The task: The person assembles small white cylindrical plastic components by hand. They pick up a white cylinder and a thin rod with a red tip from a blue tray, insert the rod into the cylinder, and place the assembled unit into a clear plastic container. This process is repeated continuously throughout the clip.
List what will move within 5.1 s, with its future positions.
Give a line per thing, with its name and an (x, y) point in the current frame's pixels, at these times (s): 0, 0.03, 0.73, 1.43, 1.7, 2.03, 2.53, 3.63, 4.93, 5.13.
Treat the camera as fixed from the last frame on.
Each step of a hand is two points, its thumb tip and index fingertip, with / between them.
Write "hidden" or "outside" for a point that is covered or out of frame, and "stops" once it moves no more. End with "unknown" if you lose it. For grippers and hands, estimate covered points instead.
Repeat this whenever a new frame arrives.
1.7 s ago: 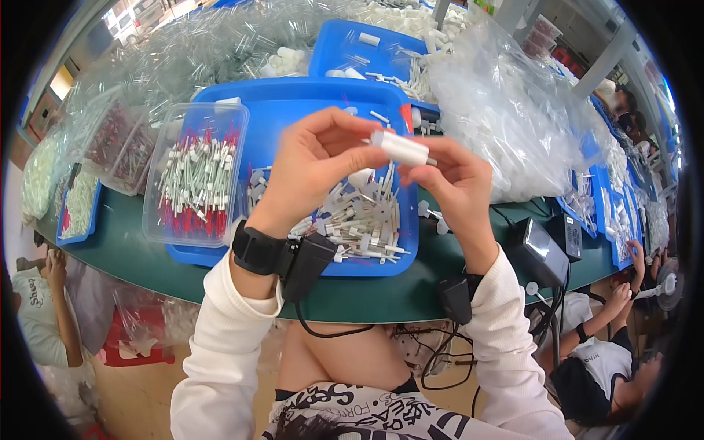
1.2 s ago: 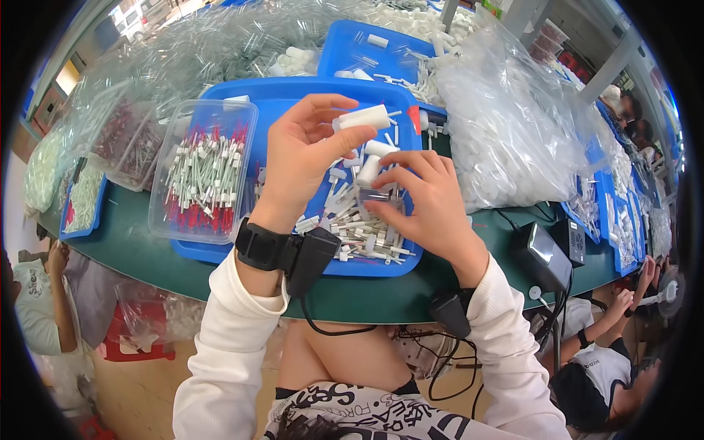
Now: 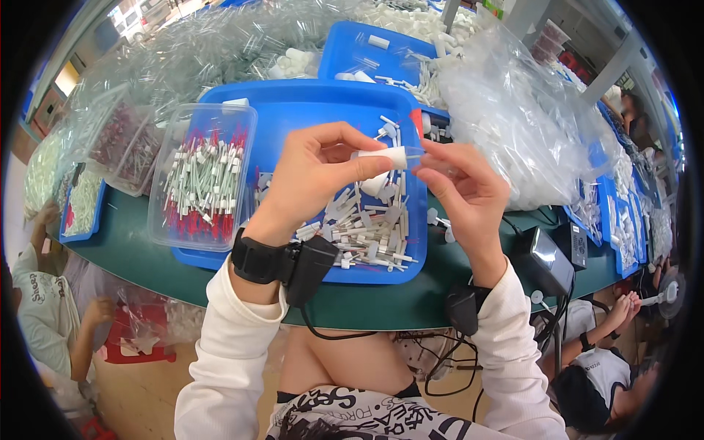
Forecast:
white plastic cylinder: (383, 159) (381, 161) (411, 163) (416, 168) (420, 177) (419, 173) (425, 178) (426, 175) (466, 186) (453, 184)
red-tipped rod with grey cap: (355, 158) (354, 159) (384, 157) (394, 161) (397, 171) (395, 166) (399, 169) (400, 165) (475, 164) (462, 164)
clear plastic tube: (422, 158) (420, 160) (423, 167) (423, 170) (426, 179) (426, 176) (431, 181) (433, 177) (463, 193) (450, 190)
left hand: (380, 167)/(381, 151) (378, 169)/(379, 153) (378, 169)/(378, 143) (381, 173)/(390, 153) (379, 175)/(393, 157) (386, 183)/(390, 152) (387, 186)/(395, 154) (388, 180)/(389, 153) (390, 175)/(394, 145) (387, 174)/(392, 149)
right hand: (422, 177)/(426, 143) (421, 179)/(424, 144) (413, 180)/(418, 148) (413, 180)/(414, 155) (412, 186)/(418, 157) (417, 182)/(423, 156) (414, 187)/(421, 164) (418, 185)/(423, 172) (487, 145)/(466, 188) (482, 145)/(441, 182)

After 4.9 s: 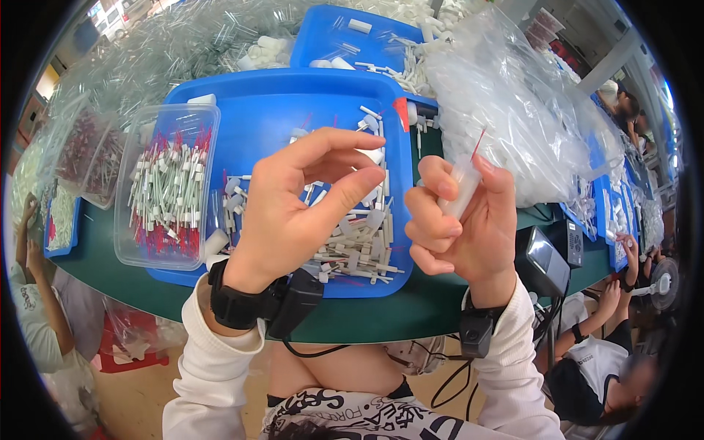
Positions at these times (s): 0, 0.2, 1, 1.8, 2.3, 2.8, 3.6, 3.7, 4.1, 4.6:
white plastic cylinder: (459, 191) (444, 189) (410, 231) (402, 235) (396, 223) (389, 213) (398, 232) (394, 202) (390, 167) (306, 122)
red-tipped rod with grey cap: (470, 165) (455, 166) (408, 202) (407, 203) (403, 191) (384, 184) (389, 201) (371, 180) (352, 156) (259, 108)
clear plastic tube: (455, 199) (441, 197) (412, 239) (400, 243) (393, 232) (390, 222) (401, 241) (399, 209) (399, 169) (321, 131)
left hand: (369, 179)/(374, 143) (365, 179)/(372, 148) (387, 228)/(410, 193) (399, 223)/(421, 202) (398, 215)/(416, 194) (396, 220)/(410, 187) (394, 228)/(417, 202) (385, 209)/(405, 173) (367, 183)/(368, 131) (256, 187)/(250, 125)
right hand: (484, 142)/(459, 195) (478, 143)/(429, 188) (426, 172)/(397, 253) (425, 174)/(379, 250) (437, 164)/(363, 214) (438, 171)/(351, 222) (419, 171)/(369, 227) (431, 174)/(369, 193) (425, 183)/(426, 164) (450, 155)/(422, 132)

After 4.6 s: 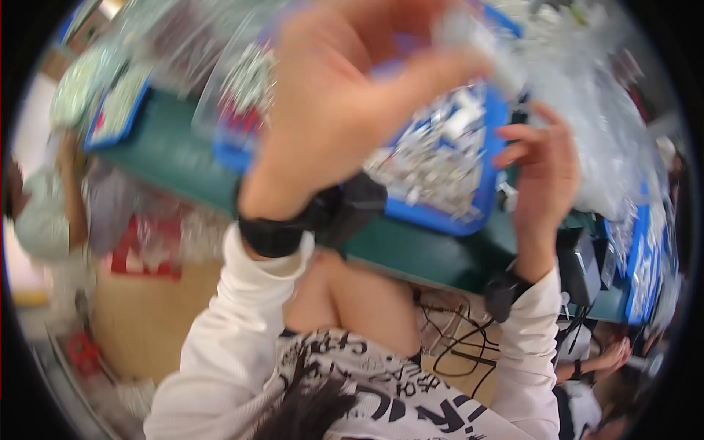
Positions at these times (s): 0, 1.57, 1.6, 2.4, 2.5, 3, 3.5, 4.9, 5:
white plastic cylinder: hidden (493, 114) (494, 120) (524, 116) (518, 118) (484, 158) stops
thin red-tipped rod: hidden hidden hidden (481, 109) (474, 83) (414, 1) (443, 34) (491, 102) (495, 98)
round grey cap: hidden hidden hidden (455, 108) (445, 86) (380, 18) (411, 36) hidden hidden
left hand: (425, 82)/(433, 37) (417, 148)/(421, 138) (416, 150)/(419, 145) (456, 119)/(463, 97) (451, 99)/(452, 77) (395, 29)/outside (420, 45)/(423, 24) (455, 81)/(464, 68) (441, 70)/(453, 62)
right hand: (552, 130)/(532, 107) (496, 125)/(488, 111) (500, 128)/(489, 115) (527, 124)/(521, 111) (525, 128)/(520, 113) (519, 147)/(514, 126) (501, 168)/(494, 153) (513, 136)/(513, 128) (517, 132)/(518, 122)

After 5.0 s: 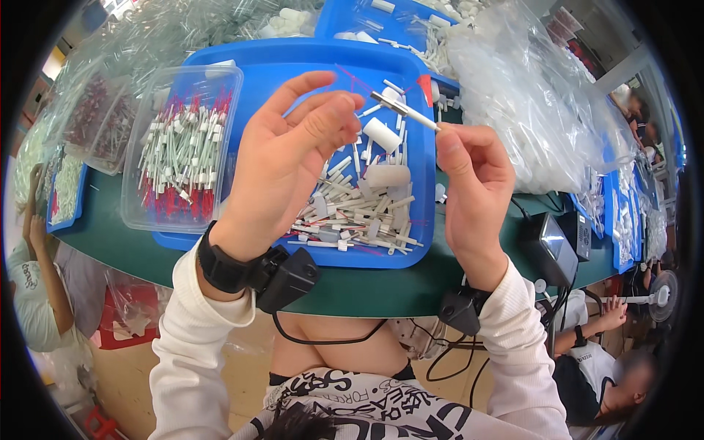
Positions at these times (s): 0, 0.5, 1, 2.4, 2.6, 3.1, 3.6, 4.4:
thin red-tipped rod: (404, 110) (312, 115) (388, 155) hidden hidden (389, 155) (392, 163) (397, 159)
round grey cap: hidden hidden (448, 142) (407, 164) (404, 169) (407, 159) stops
left hand: (326, 102)/(344, 83) (302, 82)/(332, 79) (378, 152)/(383, 148) (371, 171)/(376, 162) (370, 172)/(373, 167) (364, 167)/(392, 128) (345, 183)/(377, 153) (357, 185)/(377, 148)
right hand: (437, 143)/(438, 129) (406, 198)/(400, 155) (448, 157)/(445, 121) (419, 182)/(413, 146) (415, 186)/(409, 151) (415, 176)/(412, 142) (413, 178)/(408, 151) (413, 164)/(403, 142)

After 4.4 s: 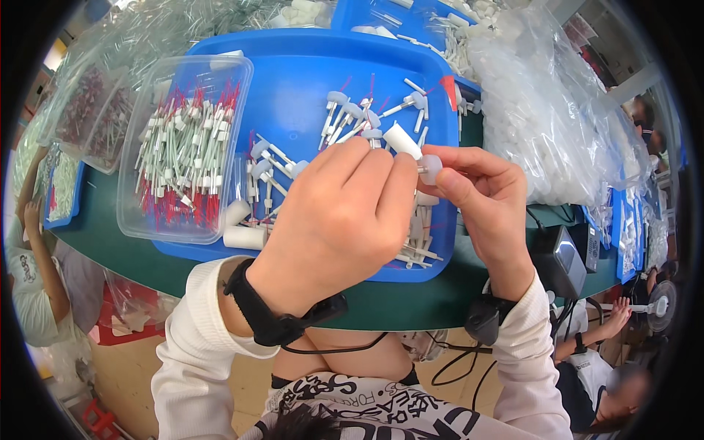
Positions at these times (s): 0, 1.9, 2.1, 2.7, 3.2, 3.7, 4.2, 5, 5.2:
white plastic cylinder: (427, 197) (427, 197) (427, 197) (455, 161) (452, 146) (475, 149) (455, 162) (456, 151) (439, 155)
thin red-tipped rod: (421, 169) (419, 178) (402, 134) (410, 124) (393, 126) (410, 126) (409, 147) (404, 134) (405, 144)
round grey cap: (430, 169) (428, 167) (379, 116) (374, 111) (355, 117) (361, 115) (378, 135) (374, 124) (387, 139)
left hand: (376, 196)/(401, 157) (418, 150)/(433, 140) (369, 104)/(394, 95) (366, 108)/(380, 88) (352, 111)/(370, 94) (347, 100)/(373, 89) (376, 122)/(390, 109) (371, 119)/(379, 107) (390, 139)/(395, 124)
right hand: (438, 175)/(427, 150) (440, 170)/(452, 143) (428, 196)/(447, 170) (453, 184)/(465, 174) (445, 165)/(439, 145) (465, 168)/(453, 131) (445, 175)/(445, 139) (458, 174)/(456, 141) (442, 178)/(442, 145)

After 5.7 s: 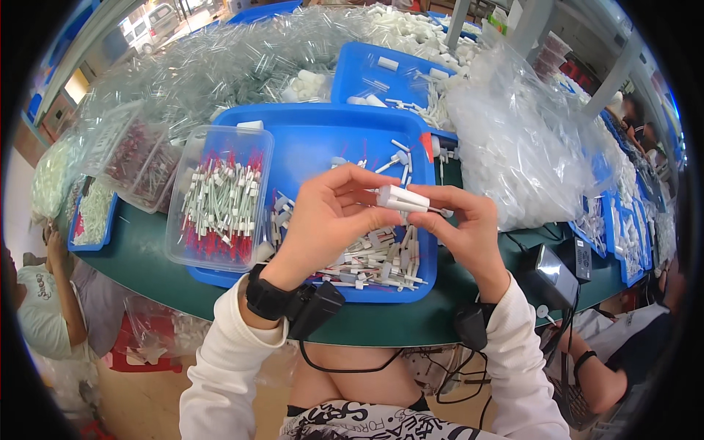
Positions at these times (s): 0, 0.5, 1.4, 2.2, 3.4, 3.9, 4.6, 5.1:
white plastic cylinder: (406, 200) (298, 134) (349, 159) (362, 178) (387, 192) (388, 189) (398, 198) (398, 198)
thin red-tipped rod: (376, 192) (321, 113) (383, 144) (392, 168) (357, 187) (359, 184) hidden hidden
round grey cap: (383, 196) (288, 153) (333, 165) (341, 179) (365, 189) (368, 185) (376, 198) (381, 198)
clear plastic tube: hidden hidden (424, 143) (415, 169) (408, 189) (403, 189) (408, 199) (410, 202)
left hand: (392, 210)/(391, 186) (305, 145)/(296, 132) (356, 161)/(354, 144) (362, 176)/(365, 163) (370, 203)/(370, 177) (368, 196)/(368, 172) (365, 207)/(373, 187) (369, 210)/(376, 185)
right hand: (414, 219)/(412, 191) (337, 81)/(329, 70) (430, 155)/(428, 134) (404, 187)/(406, 160) (394, 203)/(392, 175) (398, 200)/(394, 173) (399, 210)/(397, 185) (398, 210)/(398, 189)

